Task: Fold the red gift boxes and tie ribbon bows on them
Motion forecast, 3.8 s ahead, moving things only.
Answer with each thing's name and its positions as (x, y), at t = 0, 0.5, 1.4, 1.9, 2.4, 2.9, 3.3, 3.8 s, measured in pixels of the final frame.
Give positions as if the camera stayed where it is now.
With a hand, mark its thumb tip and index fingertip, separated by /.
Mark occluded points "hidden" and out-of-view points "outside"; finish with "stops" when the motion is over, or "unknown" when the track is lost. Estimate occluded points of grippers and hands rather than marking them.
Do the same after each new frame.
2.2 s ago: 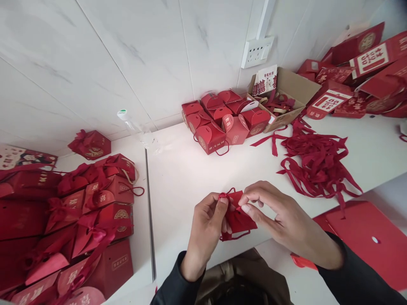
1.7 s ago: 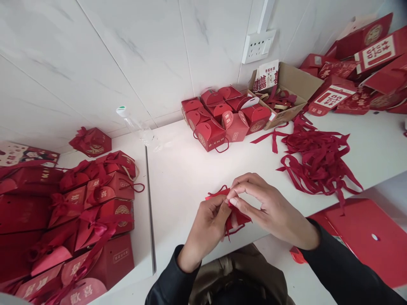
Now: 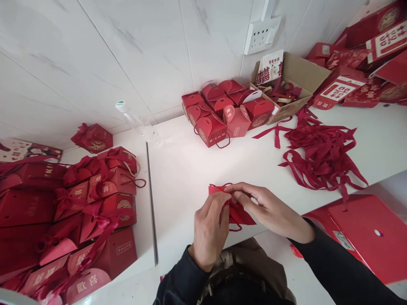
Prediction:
left hand: (222, 203)/(232, 199) (217, 215)/(221, 213) (217, 230)/(226, 223) (218, 224)/(227, 221) (202, 238)/(210, 239) (205, 211)/(211, 199) (223, 193)/(228, 193) (227, 199)/(230, 201)
right hand: (232, 193)/(224, 196) (241, 193)/(242, 198) (243, 196)/(243, 192) (241, 190)/(241, 194) (252, 181)/(252, 182) (264, 181)/(263, 174) (246, 205)/(245, 206) (248, 203)/(243, 202)

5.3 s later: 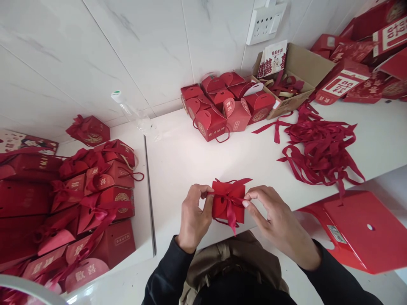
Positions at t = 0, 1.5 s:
left hand: (209, 194)/(213, 194) (212, 183)/(215, 183)
right hand: (246, 201)/(246, 205) (250, 216)/(254, 216)

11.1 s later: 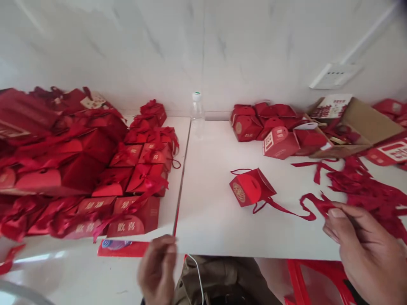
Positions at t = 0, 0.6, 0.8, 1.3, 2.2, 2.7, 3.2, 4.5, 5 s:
red gift box with cord handles: (252, 187) (253, 183) (249, 183) (245, 186) (245, 191) (245, 192) (244, 192) (249, 193) (249, 193)
dark red satin ribbon: hidden (332, 175) (317, 200) (300, 204) (273, 204) (269, 205) (259, 191) (260, 189) (247, 180)
left hand: (169, 244)/(171, 243) (275, 206)/(285, 196) (255, 200)/(270, 195) (262, 210)/(271, 193) (240, 195)/(247, 182) (246, 192)/(251, 188) (242, 198)/(241, 181) (189, 187)/(191, 195) (233, 179)/(237, 179)

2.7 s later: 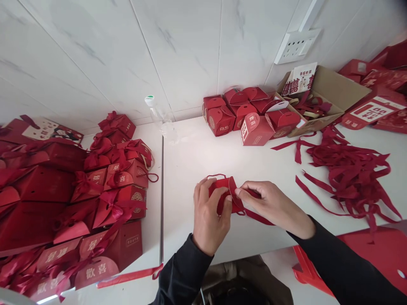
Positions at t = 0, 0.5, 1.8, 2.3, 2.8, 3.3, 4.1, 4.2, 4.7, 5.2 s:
red gift box with cord handles: (225, 196) (223, 197) (227, 199) (227, 199) (227, 199) (227, 199) (227, 199) (227, 199) (227, 199) (227, 204)
dark red satin ribbon: (248, 208) (235, 195) (242, 187) (223, 185) (233, 172) (227, 173) (220, 184) (224, 182) (228, 188) (227, 198)
left hand: (225, 197)/(229, 192) (222, 205)/(215, 188) (165, 205)/(170, 212) (205, 190)/(212, 187) (229, 189)/(230, 191) (218, 179)/(223, 182) (223, 190)/(225, 194) (217, 189)/(226, 193) (214, 200)/(221, 195) (198, 198)/(203, 195)
right hand: (236, 189)/(248, 204) (227, 190)/(224, 196) (254, 201)/(255, 209) (245, 173)/(243, 182) (231, 178)/(228, 185) (234, 177)/(231, 177) (236, 178)/(225, 182) (229, 181)/(219, 184) (249, 182)/(248, 186) (252, 195)/(250, 193)

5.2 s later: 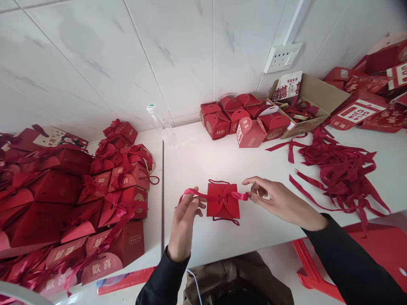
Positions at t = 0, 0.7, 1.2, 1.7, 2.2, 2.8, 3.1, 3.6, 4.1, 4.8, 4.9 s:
red gift box with cord handles: (223, 201) (223, 201) (226, 204) (224, 204) (225, 208) stops
left hand: (197, 196)/(201, 194) (204, 197)/(212, 189) (214, 191)/(216, 189) (219, 190)/(226, 190) (223, 192)/(232, 188) (230, 198)/(231, 207) (225, 195)/(225, 209) (221, 187)/(226, 199) (224, 198)/(225, 197) (217, 201)/(225, 201) (218, 206)/(226, 204)
right hand: (247, 191)/(245, 191) (247, 198)/(246, 199) (225, 192)/(219, 189) (232, 191)/(227, 193) (232, 197)/(227, 198) (230, 193)/(220, 196) (228, 192)/(220, 188) (230, 191)/(227, 193) (231, 201)/(225, 193) (224, 196)/(222, 201) (224, 195)/(224, 200)

